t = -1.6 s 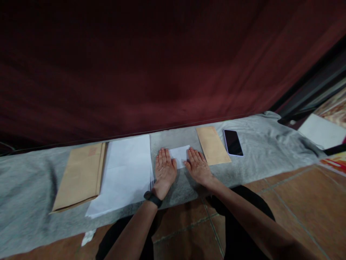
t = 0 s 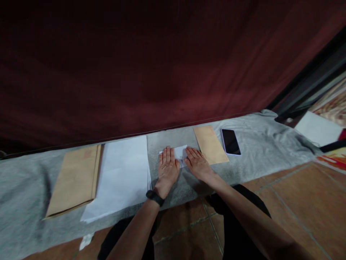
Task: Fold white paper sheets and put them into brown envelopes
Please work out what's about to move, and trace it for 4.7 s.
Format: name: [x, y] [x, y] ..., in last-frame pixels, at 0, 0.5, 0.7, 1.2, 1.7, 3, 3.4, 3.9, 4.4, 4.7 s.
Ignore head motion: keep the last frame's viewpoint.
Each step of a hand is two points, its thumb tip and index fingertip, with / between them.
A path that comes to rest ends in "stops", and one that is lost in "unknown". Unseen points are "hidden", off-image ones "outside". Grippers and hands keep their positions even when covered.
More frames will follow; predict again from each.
left hand: [175, 161]/[172, 150] [176, 162]/[173, 150] [175, 161]/[172, 150] [173, 162]/[168, 150] [172, 161]/[168, 150] [172, 158]/[171, 154] [167, 161]/[162, 153] [181, 167]/[177, 155] [177, 166]/[169, 155] [176, 165]/[166, 155]
right hand: [186, 160]/[185, 150] [180, 162]/[179, 152] [182, 158]/[182, 148] [184, 156]/[188, 146] [190, 154]/[190, 152] [182, 157]/[176, 150] [174, 168]/[172, 158] [179, 167]/[175, 156] [181, 163]/[182, 152] [182, 163]/[186, 150]

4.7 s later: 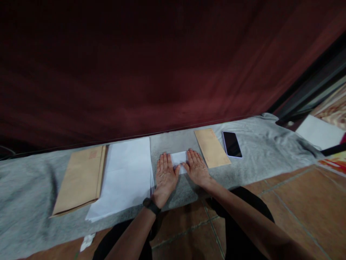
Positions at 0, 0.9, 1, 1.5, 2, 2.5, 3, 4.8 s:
left hand: [178, 167]/[169, 156] [175, 167]/[169, 156] [176, 167]/[169, 155] [174, 166]/[169, 155] [169, 166]/[167, 156] [185, 184]/[181, 167] [180, 181]/[180, 167] [156, 155]/[155, 148]
right hand: [184, 164]/[188, 152] [181, 170]/[181, 158] [181, 169]/[182, 158] [185, 168]/[186, 155] [185, 167]/[188, 154] [185, 168]/[188, 154] [179, 174]/[176, 161] [187, 158]/[184, 156]

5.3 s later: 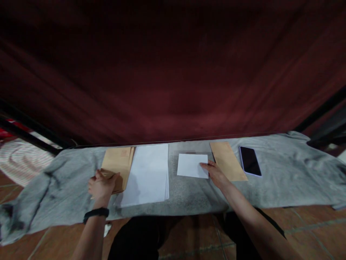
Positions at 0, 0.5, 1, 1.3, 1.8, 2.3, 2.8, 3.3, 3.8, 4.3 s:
folded white paper: [192, 165] [189, 163] [201, 170] [206, 164] [207, 168] [209, 172] [208, 163] [207, 154] [212, 158] [211, 161]
brown envelope: [115, 168] [128, 153] [175, 158] [181, 161] [185, 167] [187, 168] [188, 171] [186, 169] [179, 166] [177, 166]
left hand: [119, 173]/[99, 172] [137, 165]/[133, 163] [178, 167]/[174, 167] [191, 176]/[188, 180] [190, 183]/[192, 154] [193, 183]/[193, 156] [192, 185]/[197, 162] [189, 179]/[189, 156] [184, 174]/[182, 153] [183, 175]/[182, 153]
right hand: [201, 165]/[200, 163] [197, 163]/[193, 163] [196, 164]/[193, 165] [197, 163]/[196, 165] [204, 167]/[201, 168] [206, 167]/[204, 167] [204, 175]/[203, 176] [213, 158]/[211, 160] [222, 157]/[224, 147] [220, 160]/[220, 159]

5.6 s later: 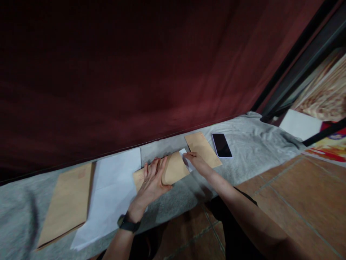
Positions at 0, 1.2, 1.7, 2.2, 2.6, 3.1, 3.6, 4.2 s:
brown envelope: [161, 173] [162, 171] [167, 148] [166, 160] [167, 165] stops
left hand: [169, 184]/[166, 158] [169, 182]/[167, 158] [164, 167]/[155, 160] [171, 179]/[167, 175] [159, 177]/[159, 178] [170, 152]/[169, 144] [172, 167]/[174, 157] [168, 184]/[172, 177]
right hand: [183, 155]/[181, 159] [180, 160]/[180, 152] [183, 159]/[184, 159] [183, 163]/[182, 154] [174, 184]/[169, 171] [174, 184]/[169, 171] [178, 185]/[171, 175] [181, 181]/[173, 175]

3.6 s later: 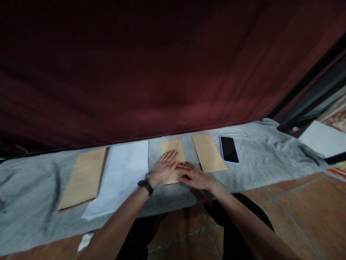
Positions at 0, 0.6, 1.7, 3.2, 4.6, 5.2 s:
left hand: [176, 163]/[179, 154] [170, 177]/[175, 171] unknown
right hand: [180, 181]/[174, 169] [183, 177]/[176, 171] [181, 190]/[182, 172] [177, 188]/[178, 170] [190, 169]/[186, 171] [183, 178]/[177, 170]

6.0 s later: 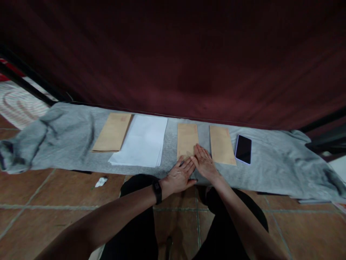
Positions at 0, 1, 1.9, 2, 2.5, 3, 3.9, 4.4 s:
brown envelope: [188, 143] [193, 136] [222, 145] [222, 145] [224, 143] stops
flat white paper sheet: [142, 140] [142, 140] [142, 140] [142, 140] [142, 140] [142, 140] [143, 140] [158, 140]
left hand: [197, 181]/[197, 165] [189, 162]/[190, 154] [189, 160]/[191, 156] [189, 160]/[191, 156] [189, 161]/[192, 158] [189, 161]/[192, 158] [154, 156]/[152, 153] [175, 157]/[177, 157]
right hand: [193, 158]/[194, 147] [200, 150]/[204, 149] [236, 161]/[236, 158] [236, 160]/[236, 159] [212, 165]/[213, 149] [214, 161]/[214, 148] [191, 155]/[185, 150] [189, 143]/[185, 143]

